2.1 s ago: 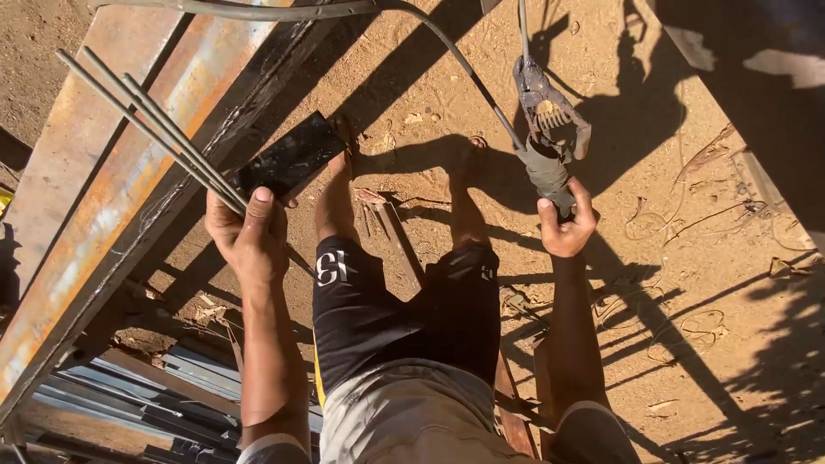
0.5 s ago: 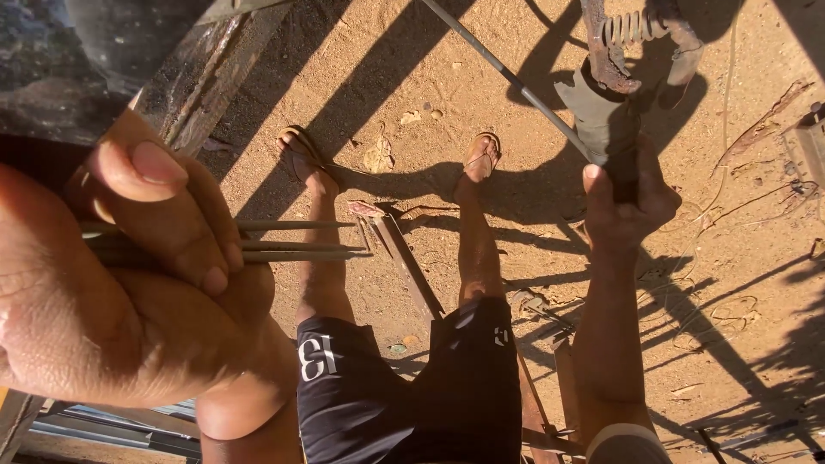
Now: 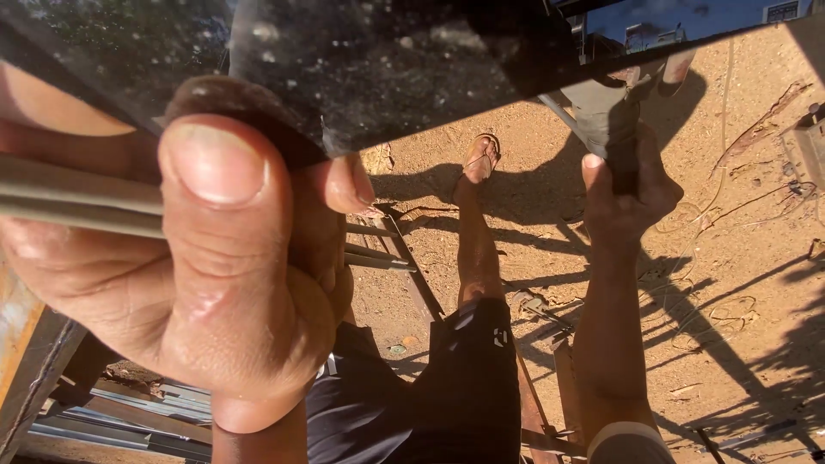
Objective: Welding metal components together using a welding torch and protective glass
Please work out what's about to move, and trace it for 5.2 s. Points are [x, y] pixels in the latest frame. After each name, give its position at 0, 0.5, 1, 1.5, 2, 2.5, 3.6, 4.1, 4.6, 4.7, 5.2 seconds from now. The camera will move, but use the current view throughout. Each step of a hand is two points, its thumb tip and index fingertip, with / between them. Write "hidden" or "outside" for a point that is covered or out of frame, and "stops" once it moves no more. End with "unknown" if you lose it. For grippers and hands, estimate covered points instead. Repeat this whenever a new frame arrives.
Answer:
dark rectangular welding glass: [374, 64] [564, 101] [539, 164] hidden hidden hidden hidden hidden hidden hidden hidden
bunch of grey welding rods: [142, 209] [166, 181] [108, 206] hidden [125, 185] [38, 254] [32, 256] [33, 260] [51, 255] [39, 258] [69, 241]
spring-clamp electrode holder with cable: [612, 110] [616, 185] [617, 31] [614, 35] [589, 163] [588, 190] [613, 17] [617, 15] stops
right hand: [610, 158]/[642, 129] [609, 169]/[602, 192] [600, 173]/[607, 179] [598, 179]/[619, 166] [567, 168]/[610, 146] [563, 172]/[568, 190] [571, 164]/[572, 187] [571, 162]/[571, 194] [575, 162]/[567, 182] [571, 165]/[570, 192] [568, 159]/[572, 202]

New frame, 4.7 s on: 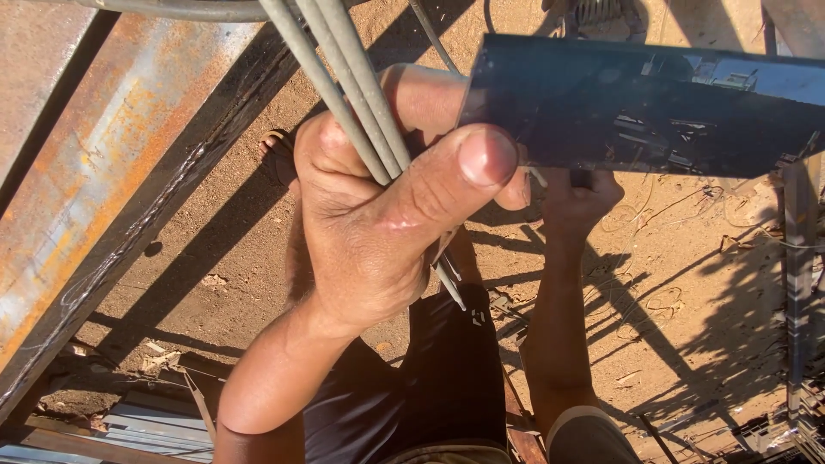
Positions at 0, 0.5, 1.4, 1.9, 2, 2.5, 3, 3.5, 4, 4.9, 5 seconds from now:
dark rectangular welding glass: [644, 107] [643, 104] [629, 89] [630, 69] [628, 64] [626, 57] [628, 61] [620, 61] [615, 69] stops
bunch of grey welding rods: [370, 129] [373, 124] [359, 113] [357, 98] [357, 95] [355, 90] [358, 93] [352, 95] stops
left hand: [505, 145]/[506, 144] [509, 142]/[505, 149] [494, 125]/[495, 141] [492, 110]/[492, 123] [491, 107]/[493, 126] [490, 99]/[490, 113] [490, 103]/[490, 119] [486, 104]/[485, 116] [480, 111]/[479, 112] [477, 107]/[475, 124] [478, 107]/[468, 119]
right hand: [559, 155]/[557, 178] [557, 148]/[561, 185] [557, 146]/[558, 181] [559, 145]/[560, 178] [560, 144]/[562, 178] [558, 142]/[556, 155] [556, 145]/[552, 157] [558, 145]/[556, 146] [565, 133]/[567, 132] [571, 134]/[560, 145] [567, 132]/[573, 126]

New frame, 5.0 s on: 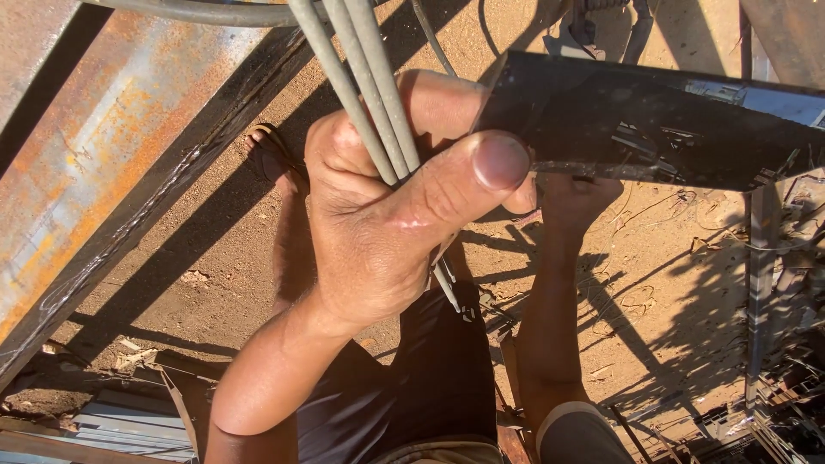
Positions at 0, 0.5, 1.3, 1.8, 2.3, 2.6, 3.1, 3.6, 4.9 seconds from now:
dark rectangular welding glass: [654, 121] [651, 119] [660, 108] [660, 104] [662, 104] [659, 101] [659, 105] [650, 103] [650, 76]
bunch of grey welding rods: [385, 131] [380, 128] [373, 120] [361, 117] [354, 116] [356, 115] [351, 115] [346, 114] [336, 89]
left hand: [518, 149]/[503, 156] [515, 149]/[506, 159] [509, 141]/[499, 147] [490, 142]/[481, 142] [489, 140]/[477, 132] [487, 138]/[478, 134] [483, 141]/[480, 147] [475, 141]/[459, 119] [461, 123]/[447, 98]
right hand: [561, 143]/[568, 136] [564, 151]/[560, 166] [564, 148]/[559, 154] [566, 159]/[570, 189] [561, 149]/[560, 177] [565, 153]/[572, 186] [558, 136]/[572, 128] [555, 136]/[568, 130] [543, 144]/[550, 142]

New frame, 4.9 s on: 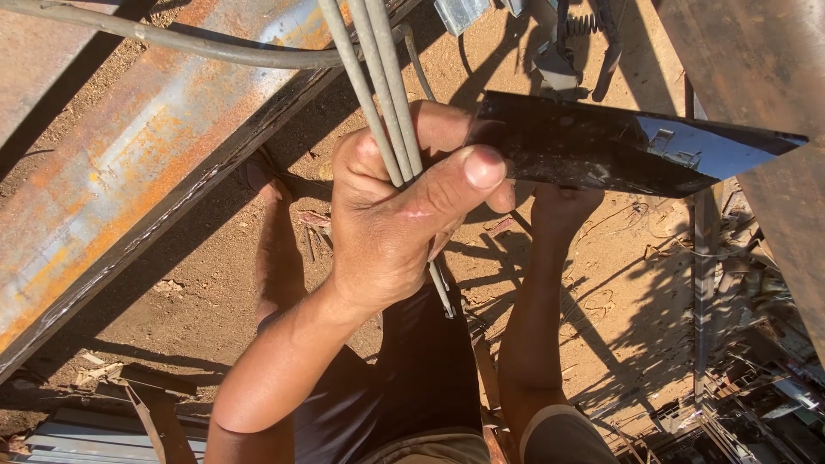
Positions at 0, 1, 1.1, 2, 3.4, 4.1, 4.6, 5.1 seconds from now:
dark rectangular welding glass: [625, 146] [640, 116] [639, 113] [635, 111] [634, 98] [639, 82] [637, 77] [644, 81]
bunch of grey welding rods: [396, 138] [399, 110] [399, 107] [396, 107] [390, 95] [394, 79] stops
left hand: [491, 166]/[481, 148] [495, 140]/[480, 122] [496, 135]/[483, 126] [489, 135]/[475, 114] [486, 131]/[466, 98] [492, 115]/[477, 84] [488, 112]/[470, 75] [491, 112]/[472, 79]
right hand: [520, 161]/[527, 159] [525, 158]/[530, 159] [525, 158]/[530, 158] [528, 156]/[533, 159] [534, 151]/[537, 156] stops

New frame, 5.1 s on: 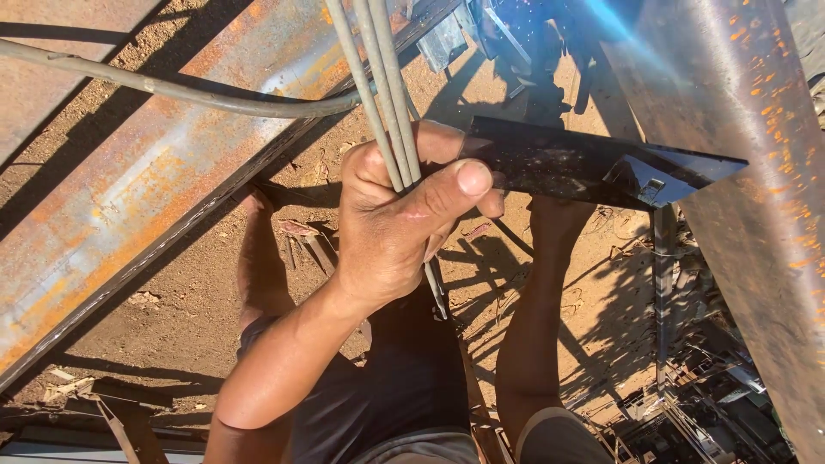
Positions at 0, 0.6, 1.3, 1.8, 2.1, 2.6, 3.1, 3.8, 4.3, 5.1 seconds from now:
dark rectangular welding glass: [597, 164] [597, 165] [597, 166] [594, 173] [518, 170] [307, 212] [404, 238] [477, 246] [481, 167] [431, 237]
bunch of grey welding rods: [396, 144] [392, 145] [387, 144] [381, 149] [323, 166] [246, 269] [354, 250] [451, 245] [464, 165] [404, 231]
spring-clamp electrode holder with cable: [544, 77] [544, 70] [543, 61] [544, 60] [543, 82] [561, 242] [503, 267] [534, 243] [507, 204] [482, 245]
left hand: [478, 175]/[464, 152] [477, 178]/[463, 151] [473, 179]/[455, 151] [468, 184]/[451, 158] [410, 185]/[401, 178] [287, 262]/[282, 264] [394, 265]/[391, 271] [465, 258]/[467, 250] [460, 182]/[461, 180] [417, 258]/[419, 251]
right hand: [515, 167]/[517, 175] [519, 165]/[521, 175] [520, 164]/[522, 176] [552, 158]/[552, 176] [549, 171]/[550, 191] [540, 289]/[524, 281] [480, 293]/[475, 286] [507, 249]/[533, 237] [487, 222]/[526, 207] [454, 287]/[453, 237]

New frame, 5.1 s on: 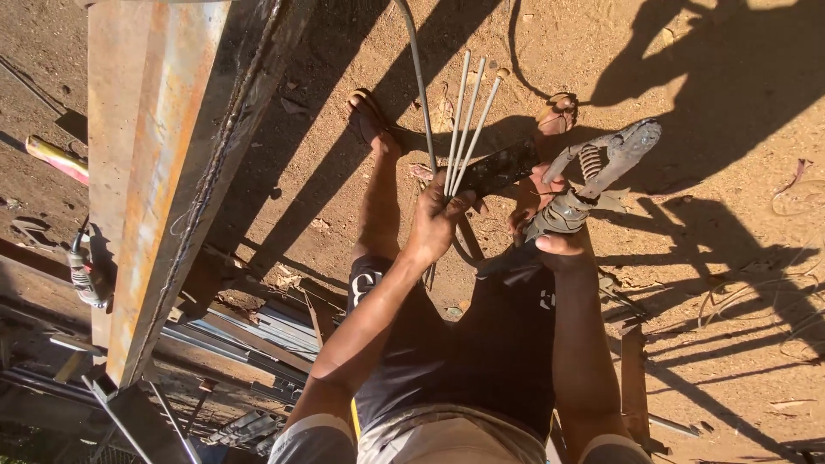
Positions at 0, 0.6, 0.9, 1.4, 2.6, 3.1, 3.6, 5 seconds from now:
dark rectangular welding glass: [496, 170] [503, 199] [470, 201] [453, 187] [447, 172] [451, 165] [446, 167] [453, 172]
bunch of grey welding rods: [458, 161] [242, 187] [47, 110] outside outside outside outside hidden
spring-clamp electrode holder with cable: [586, 187] [549, 242] [504, 238] [474, 224] [463, 212] [465, 206] [461, 209] [467, 212]
left hand: [473, 197]/[478, 189] [317, 183]/[343, 203] [176, 42]/outside outside outside outside outside unknown
right hand: [534, 243]/[539, 174] [474, 250]/[520, 193] [452, 252]/[462, 220] [429, 235]/[463, 198] [423, 213]/[458, 180] [421, 210]/[456, 177] [423, 206]/[457, 175] [427, 209]/[465, 185]

